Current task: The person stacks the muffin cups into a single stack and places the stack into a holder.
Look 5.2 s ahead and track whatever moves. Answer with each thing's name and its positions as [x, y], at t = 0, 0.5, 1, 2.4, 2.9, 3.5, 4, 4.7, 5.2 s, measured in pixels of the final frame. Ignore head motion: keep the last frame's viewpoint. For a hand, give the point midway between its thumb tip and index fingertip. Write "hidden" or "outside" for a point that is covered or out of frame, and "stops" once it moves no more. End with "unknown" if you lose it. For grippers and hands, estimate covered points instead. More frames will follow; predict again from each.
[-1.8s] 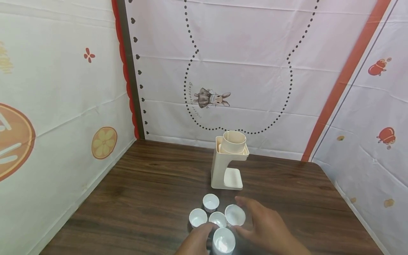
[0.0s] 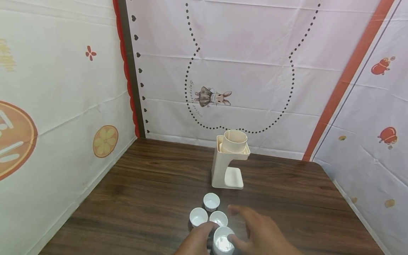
white muffin cup: [219, 220] [219, 220] [219, 220] [230, 215] [234, 213] [232, 218] [228, 228] [224, 239] [224, 238]
right hand: [226, 224] [229, 210] [221, 217] [229, 212] [234, 210] [231, 217] [226, 227] [226, 225] [227, 211]

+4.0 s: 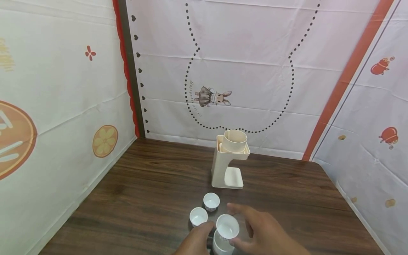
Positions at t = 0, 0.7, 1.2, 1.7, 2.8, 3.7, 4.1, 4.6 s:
white muffin cup: [228, 227] [224, 238] stops
white muffin cup: [212, 202] [212, 202] [212, 202] [212, 202] [211, 202] [214, 202] [225, 202] [232, 209]
right hand: [226, 227] [226, 225] [227, 210] [222, 204] [212, 200] [213, 199] [223, 199] [232, 205]

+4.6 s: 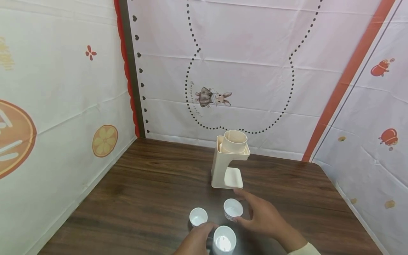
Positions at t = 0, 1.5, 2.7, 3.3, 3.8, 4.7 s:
white muffin cup: [233, 210] [227, 230] [225, 239] stops
right hand: [232, 206] [226, 227] [221, 206] [205, 208] [198, 212] [198, 212]

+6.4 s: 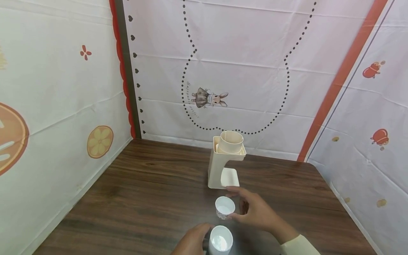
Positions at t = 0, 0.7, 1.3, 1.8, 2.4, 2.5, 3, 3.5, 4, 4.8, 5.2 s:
stack of white muffin cups: [221, 244] [220, 244] [219, 248] [220, 244] [220, 243] [221, 243] [220, 241] [220, 240] [221, 222] [227, 182] [230, 167]
white muffin cup: [224, 208] [225, 218] [223, 231] [221, 238] [221, 238] [221, 238] [221, 237] [221, 236] [222, 216] [229, 174] [232, 157]
left hand: [214, 248] [217, 249] [216, 248] [216, 248] [215, 249] [216, 248] [218, 248] [215, 248] [217, 228] [222, 186] [224, 170]
right hand: [224, 205] [226, 215] [224, 226] [224, 232] [229, 241] [228, 243] [226, 245] [222, 247] [223, 228] [229, 186] [232, 170]

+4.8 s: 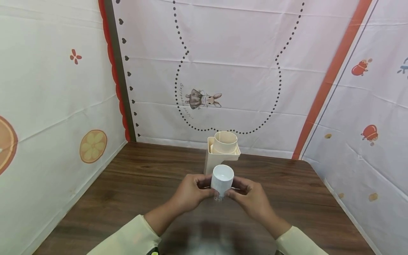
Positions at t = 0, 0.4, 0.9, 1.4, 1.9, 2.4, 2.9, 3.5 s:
stack of white muffin cups: [222, 182] [224, 167] [227, 146] [228, 134] [228, 128] [228, 129] [227, 132] [227, 134]
white muffin cup: [223, 174] [226, 158] [228, 136] [229, 123] [230, 118] [230, 119] [228, 124] [228, 128]
left hand: [217, 186] [219, 170] [220, 150] [222, 136] [222, 131] [220, 130] stops
right hand: [224, 186] [226, 170] [229, 149] [230, 136] [231, 130] [230, 130] [228, 135] [229, 135]

